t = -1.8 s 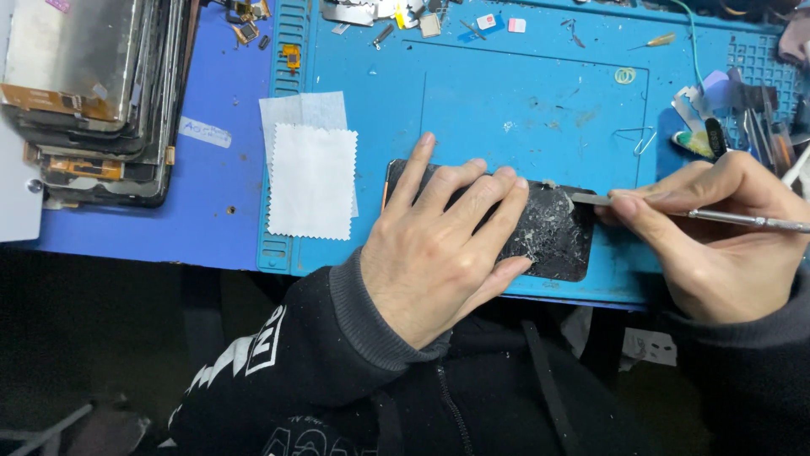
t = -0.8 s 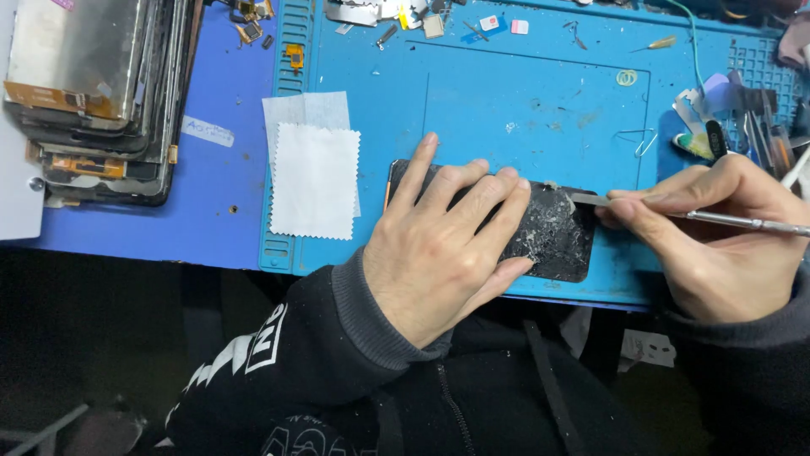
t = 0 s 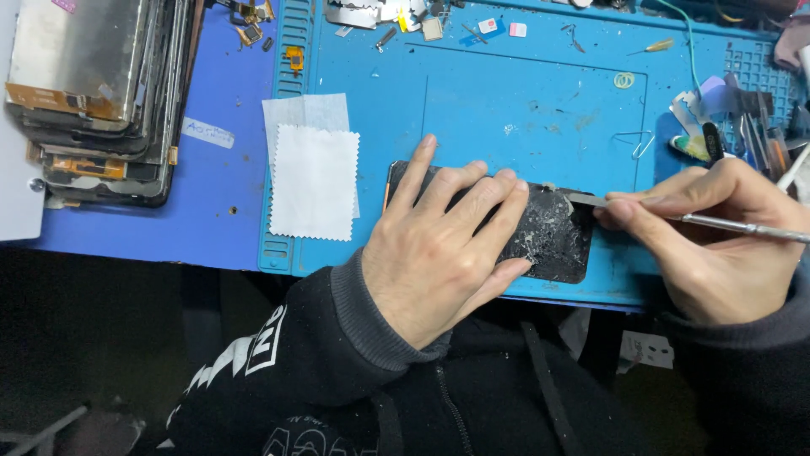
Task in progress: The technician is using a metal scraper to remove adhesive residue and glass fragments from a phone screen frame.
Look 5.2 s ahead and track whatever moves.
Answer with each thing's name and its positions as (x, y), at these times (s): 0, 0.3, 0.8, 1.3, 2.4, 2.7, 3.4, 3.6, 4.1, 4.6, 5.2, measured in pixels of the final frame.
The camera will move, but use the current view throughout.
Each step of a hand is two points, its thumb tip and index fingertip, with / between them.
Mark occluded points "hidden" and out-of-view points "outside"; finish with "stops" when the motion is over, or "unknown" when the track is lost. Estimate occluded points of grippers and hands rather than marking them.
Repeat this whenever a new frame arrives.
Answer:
metal scraper with flat blade: (711, 222) (713, 221) (707, 221) (717, 223) (704, 226) (704, 223) (696, 228) (712, 223) (698, 226) stops
right hand: (626, 200)/(664, 215) (628, 201)/(665, 212) (623, 201)/(665, 215) (628, 201)/(671, 217) (622, 202)/(665, 219) (622, 201)/(663, 214) (612, 211)/(648, 217) (624, 200)/(665, 214) (610, 207)/(651, 213) stops

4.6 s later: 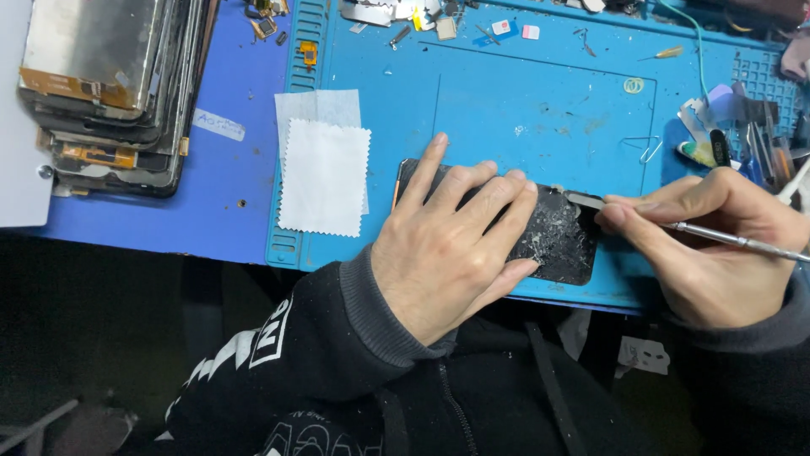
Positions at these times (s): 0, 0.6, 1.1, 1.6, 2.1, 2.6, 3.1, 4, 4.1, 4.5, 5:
metal scraper with flat blade: (709, 233) (703, 231) (715, 232) (701, 235) (742, 192) (740, 198) (739, 201) (745, 211) (736, 210) (733, 209) (744, 210)
right hand: (623, 207)/(664, 224) (622, 206)/(660, 219) (629, 206)/(670, 220) (616, 215)/(651, 223) (681, 181)/(726, 170) (676, 187)/(723, 182) (671, 192)/(705, 188) (671, 194)/(717, 198) (663, 196)/(707, 196) (657, 198)/(698, 198) (673, 190)/(713, 199)

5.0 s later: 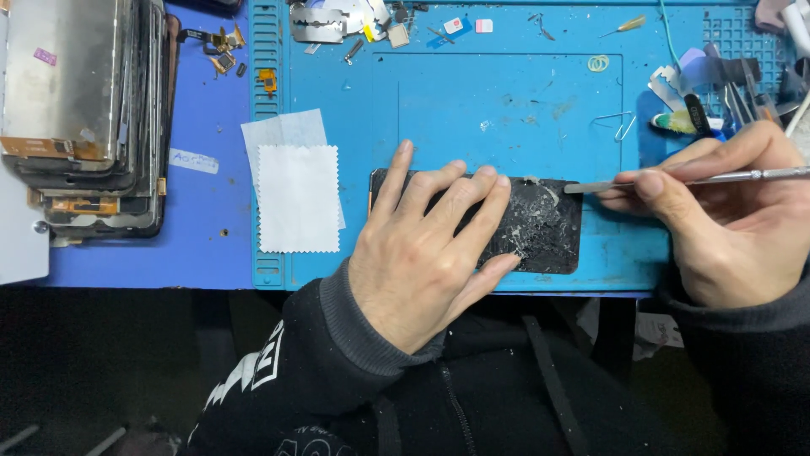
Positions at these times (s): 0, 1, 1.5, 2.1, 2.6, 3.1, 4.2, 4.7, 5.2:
metal scraper with flat blade: (721, 177) (709, 189) (699, 190) (697, 196) (706, 194) (698, 197) (698, 186) (704, 191) (698, 199)
right hand: (647, 166)/(689, 170) (638, 175)/(676, 179) (627, 184)/(662, 184) (625, 184)/(669, 187) (635, 176)/(678, 181) (629, 185)/(666, 196) (625, 175)/(661, 177) (632, 178)/(668, 181) (631, 184)/(666, 190)

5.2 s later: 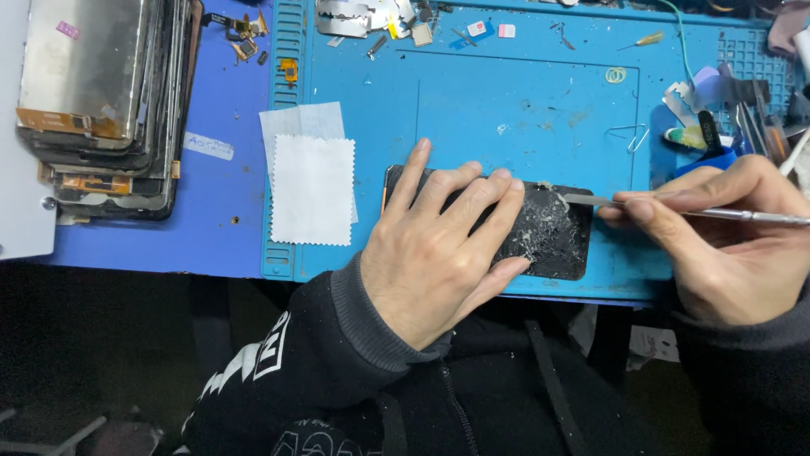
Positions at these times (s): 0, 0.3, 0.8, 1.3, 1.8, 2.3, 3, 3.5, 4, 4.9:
right hand: (648, 195)/(684, 202) (645, 189)/(679, 199) (635, 190)/(670, 199) (639, 195)/(680, 203) (651, 191)/(688, 197) (633, 201)/(664, 204) (655, 190)/(692, 196) (640, 191)/(677, 199) (652, 190)/(686, 207) (635, 194)/(680, 206)

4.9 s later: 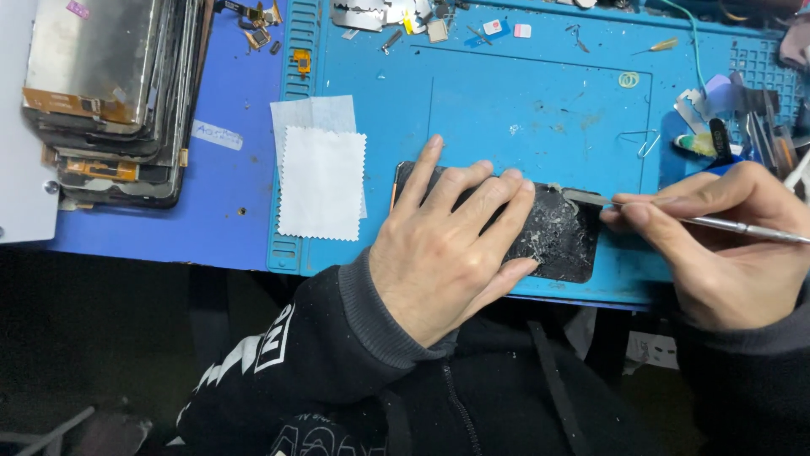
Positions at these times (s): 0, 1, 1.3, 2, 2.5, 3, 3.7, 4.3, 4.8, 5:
metal scraper with flat blade: (711, 223) (708, 225) (698, 227) (699, 224) (741, 187) (748, 182) (752, 178) (762, 201) (747, 223) (743, 222)
left hand: (527, 272)/(526, 184) (529, 271)/(528, 185) (526, 276)/(528, 191) (530, 276)/(534, 193) (532, 275)/(535, 192) (544, 268)/(538, 199) (548, 280)/(534, 210) (535, 288)/(532, 201) (528, 285)/(541, 202) (528, 282)/(538, 202)
right hand: (643, 200)/(687, 213) (637, 204)/(674, 216) (637, 210)/(668, 221) (625, 212)/(638, 217) (659, 199)/(678, 183) (662, 191)/(681, 177) (664, 194)/(679, 177) (688, 193)/(723, 184) (665, 210)/(711, 207) (664, 207)/(711, 208)

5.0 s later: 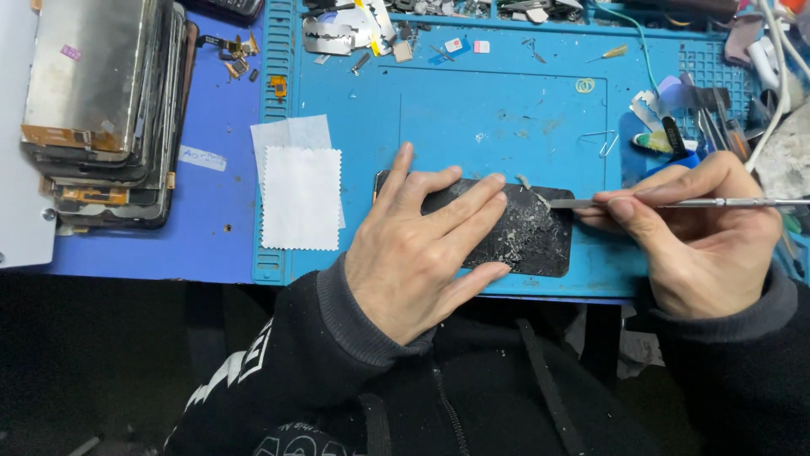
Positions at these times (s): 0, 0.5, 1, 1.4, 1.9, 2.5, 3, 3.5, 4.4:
metal scraper with flat blade: (692, 203) (690, 207) (694, 209) (689, 213) (672, 215) (683, 213) (682, 217) (669, 230) (667, 230)
right hand: (621, 197)/(662, 193) (618, 200)/(655, 199) (626, 196)/(665, 197) (616, 211)/(648, 214) (601, 213)/(618, 216) (608, 209)/(627, 215) (613, 207)/(650, 218) (603, 217)/(638, 220) (600, 216)/(635, 225)

